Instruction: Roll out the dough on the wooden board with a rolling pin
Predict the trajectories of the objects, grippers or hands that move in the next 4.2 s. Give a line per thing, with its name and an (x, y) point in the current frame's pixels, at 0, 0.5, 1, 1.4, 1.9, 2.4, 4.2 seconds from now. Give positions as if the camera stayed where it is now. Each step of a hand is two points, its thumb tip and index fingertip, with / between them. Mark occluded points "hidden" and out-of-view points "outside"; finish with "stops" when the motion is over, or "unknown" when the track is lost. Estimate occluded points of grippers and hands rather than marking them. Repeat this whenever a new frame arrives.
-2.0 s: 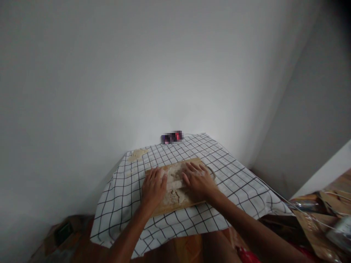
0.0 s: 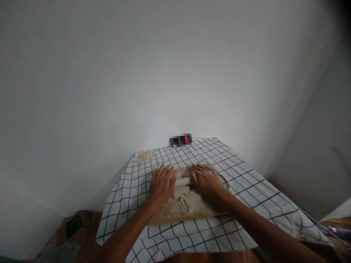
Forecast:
wooden rolling pin: (183, 181) (180, 170) (182, 177) (184, 182) (181, 171) (181, 172) (183, 175)
left hand: (173, 177)/(174, 168) (172, 159)/(173, 161) (174, 170)/(172, 165) (176, 183)/(174, 173) unknown
right hand: (191, 174)/(189, 171) (188, 159)/(188, 161) (191, 172)/(190, 171) (192, 179)/(190, 174) (187, 159)/(188, 163) (188, 164)/(188, 166) (190, 168)/(191, 170)

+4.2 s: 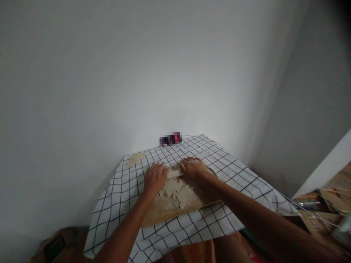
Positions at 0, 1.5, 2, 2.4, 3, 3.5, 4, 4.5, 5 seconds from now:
wooden rolling pin: (175, 173) (169, 170) (176, 184) (179, 193) (180, 196) (183, 199) (183, 188) (185, 198) (186, 205)
right hand: (181, 166)/(181, 168) (177, 158)/(180, 161) (186, 180)/(185, 177) (191, 194)/(190, 184) (191, 197)/(194, 190) (196, 182)/(197, 187) (186, 169)/(186, 170) (195, 183)/(191, 182) (197, 193)/(191, 189)

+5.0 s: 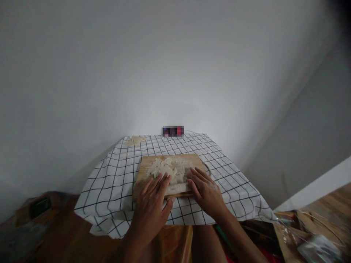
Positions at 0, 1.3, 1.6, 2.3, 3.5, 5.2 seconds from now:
wooden rolling pin: (177, 188) (176, 184) (176, 188) (173, 183) (190, 174) (186, 180)
left hand: (170, 195)/(172, 176) (168, 180)/(170, 170) (171, 195)/(172, 180) (169, 164)/(165, 171) (194, 147)/(196, 152) (186, 155)/(185, 155)
right hand: (190, 180)/(185, 177) (187, 176)/(184, 176) (184, 190)/(185, 179) (183, 193)/(181, 191) (206, 186)/(195, 185) (204, 195)/(192, 204)

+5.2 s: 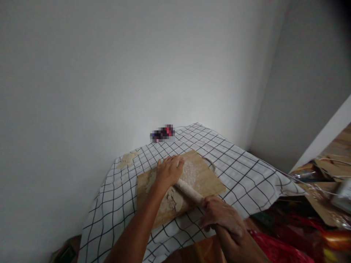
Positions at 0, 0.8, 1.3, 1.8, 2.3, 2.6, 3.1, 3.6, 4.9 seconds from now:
wooden rolling pin: (189, 191) (199, 179) (193, 186) (193, 191) (197, 180) (197, 180) (195, 175) (176, 182) (161, 209)
left hand: (182, 159)/(182, 158) (188, 138)/(192, 148) (187, 151)/(186, 153) unknown
right hand: (212, 214)/(202, 230) (225, 200)/(214, 210) (219, 212)/(210, 228) (218, 219)/(210, 233) (220, 205)/(213, 212) (213, 202)/(203, 205) (208, 181)/(203, 177) (193, 183)/(189, 176) (186, 229)/(167, 210)

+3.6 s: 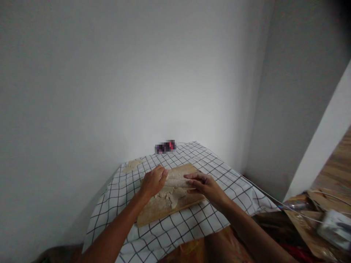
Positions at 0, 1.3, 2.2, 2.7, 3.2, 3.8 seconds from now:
wooden rolling pin: (175, 183) (161, 206) (175, 194) (183, 180) (181, 161) (180, 162)
right hand: (188, 180)/(186, 179) (179, 223)/(165, 207) (184, 192)/(183, 192) (190, 186)/(201, 193) (180, 169)/(187, 178) (181, 172)/(187, 180)

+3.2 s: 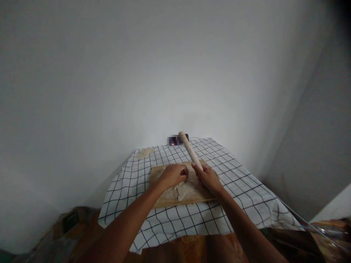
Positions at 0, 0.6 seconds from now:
left hand: (185, 177)/(187, 177) (162, 169)/(166, 168)

